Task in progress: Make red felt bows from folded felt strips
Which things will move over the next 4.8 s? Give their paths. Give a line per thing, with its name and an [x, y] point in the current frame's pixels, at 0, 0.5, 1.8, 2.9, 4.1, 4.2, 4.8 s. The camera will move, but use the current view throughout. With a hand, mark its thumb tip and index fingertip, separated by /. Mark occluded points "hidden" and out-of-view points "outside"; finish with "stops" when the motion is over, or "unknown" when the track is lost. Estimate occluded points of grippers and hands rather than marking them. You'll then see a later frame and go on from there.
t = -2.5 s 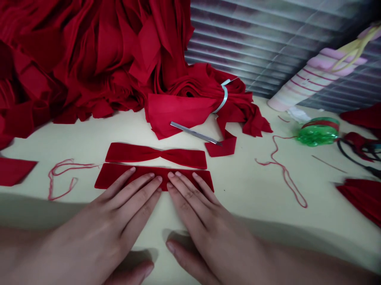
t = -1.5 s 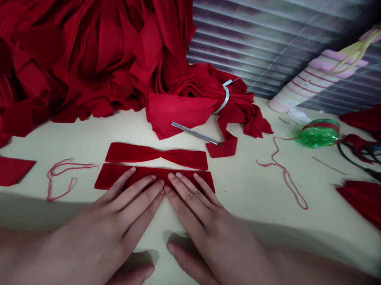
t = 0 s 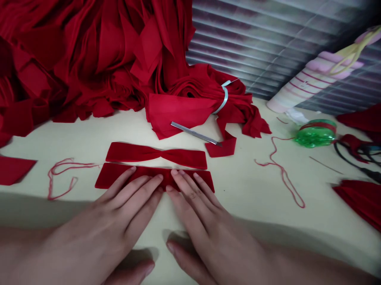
left hand: [143, 246]/[168, 198] [158, 255]/[169, 193] [154, 204]/[161, 189] [147, 186]/[156, 187] [147, 175]/[149, 185] [143, 176]/[150, 185] [151, 173]/[154, 181]
right hand: [171, 239]/[165, 191] [172, 234]/[162, 191] [166, 179]/[161, 184] [164, 179]/[162, 181] [166, 179]/[164, 182] [167, 179]/[164, 181] [167, 176]/[166, 180]

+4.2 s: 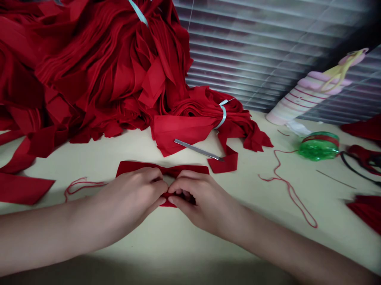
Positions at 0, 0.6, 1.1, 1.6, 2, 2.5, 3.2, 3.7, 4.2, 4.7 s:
left hand: [150, 194]/[156, 203] [157, 192]/[161, 200] [136, 195]/[153, 200] [144, 192]/[153, 204] [142, 192]/[153, 206] [160, 192]/[157, 205] [158, 192]/[158, 207] [160, 192]/[166, 200] [155, 194]/[162, 200] [156, 194]/[163, 206]
right hand: [172, 196]/[170, 199] [172, 194]/[171, 198] [173, 194]/[172, 198] [175, 195]/[171, 200] [174, 201]/[168, 206] [176, 198]/[170, 203] [173, 194]/[171, 192] [173, 187]/[171, 194] [173, 190]/[172, 195] [173, 193]/[173, 203]

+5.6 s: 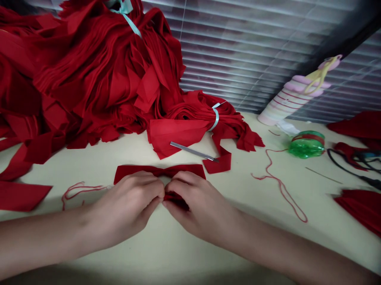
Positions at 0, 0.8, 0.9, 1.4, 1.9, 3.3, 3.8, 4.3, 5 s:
folded red felt strip: [166, 197] [166, 196] [165, 197] [165, 199] [173, 202] hidden hidden [60, 284] [114, 250]
red thread with needle: [74, 191] [74, 191] [74, 191] [74, 191] [74, 191] [74, 191] [74, 191] [73, 201] [66, 198]
left hand: [157, 193]/[158, 205] [159, 195]/[162, 203] [160, 196]/[162, 204] [162, 198]/[162, 206] [159, 206]/[168, 202] unknown
right hand: [168, 199]/[167, 200] [167, 199]/[169, 202] [166, 199]/[168, 202] [167, 199]/[169, 203] [168, 201]/[173, 203] [133, 223]/[125, 219] [47, 229]/[45, 237] [102, 189]/[103, 189] [81, 172]/[91, 182]

